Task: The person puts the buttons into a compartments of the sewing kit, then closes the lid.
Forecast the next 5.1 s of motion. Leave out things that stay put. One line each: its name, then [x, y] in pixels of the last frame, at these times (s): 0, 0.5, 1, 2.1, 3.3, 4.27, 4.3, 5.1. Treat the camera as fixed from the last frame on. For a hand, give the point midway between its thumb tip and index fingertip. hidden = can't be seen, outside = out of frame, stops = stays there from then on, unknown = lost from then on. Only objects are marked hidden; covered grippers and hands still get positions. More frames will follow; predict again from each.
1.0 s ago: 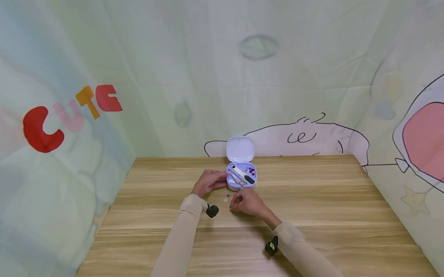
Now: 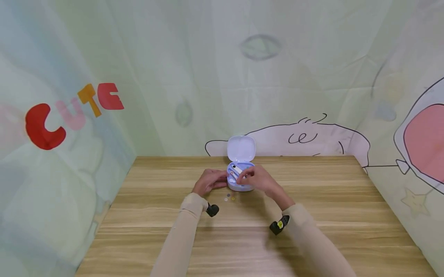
dark green button: [237, 183] [245, 163] [249, 166] stops
yellow button: [232, 199] [232, 199] [232, 199] [232, 199] [232, 199] [234, 203] [234, 203] [239, 182]
right hand: [230, 180] [237, 161] [239, 158] [232, 171] [224, 199] [226, 202] [226, 202] [231, 180]

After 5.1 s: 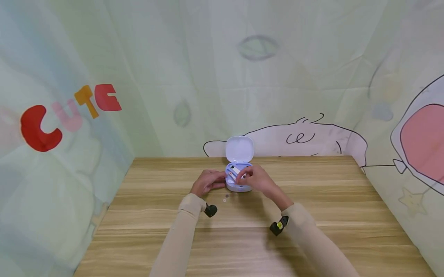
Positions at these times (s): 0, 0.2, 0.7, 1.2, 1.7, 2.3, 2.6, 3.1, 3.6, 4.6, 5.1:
yellow button: [237, 182] [238, 174] [241, 161] [245, 166] stops
right hand: [229, 180] [231, 172] [233, 159] [236, 157] [236, 158] [231, 167] [227, 178] [219, 195] [216, 199] [218, 204] [220, 201]

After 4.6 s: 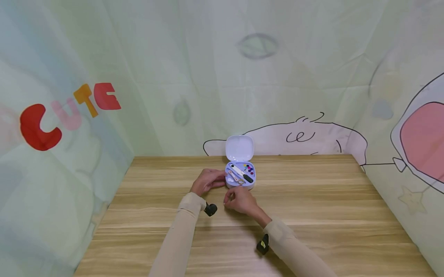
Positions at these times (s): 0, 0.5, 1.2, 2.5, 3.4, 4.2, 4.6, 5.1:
white button: [225, 204] [226, 203] [236, 183] [245, 163] hidden [245, 168] stops
right hand: [218, 203] [220, 200] [228, 181] [236, 160] [232, 169] [220, 192] [217, 194] [218, 196]

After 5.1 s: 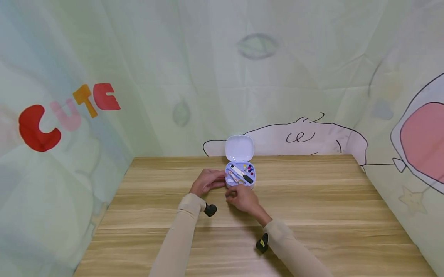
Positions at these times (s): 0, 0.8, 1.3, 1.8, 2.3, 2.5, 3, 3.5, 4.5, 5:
gray-purple button: [226, 197] [226, 203] [227, 204] [232, 190] [239, 172] [242, 167] stops
right hand: [218, 197] [219, 203] [219, 204] [225, 191] [233, 170] [234, 165] [241, 164] [244, 156] [246, 147] [248, 145]

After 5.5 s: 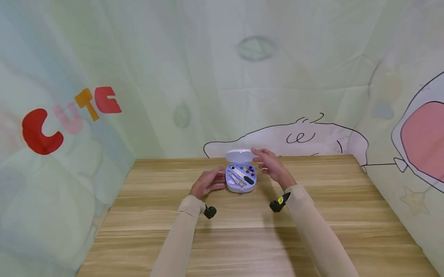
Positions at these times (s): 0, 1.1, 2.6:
right hand: [245, 151] [242, 171] [243, 176]

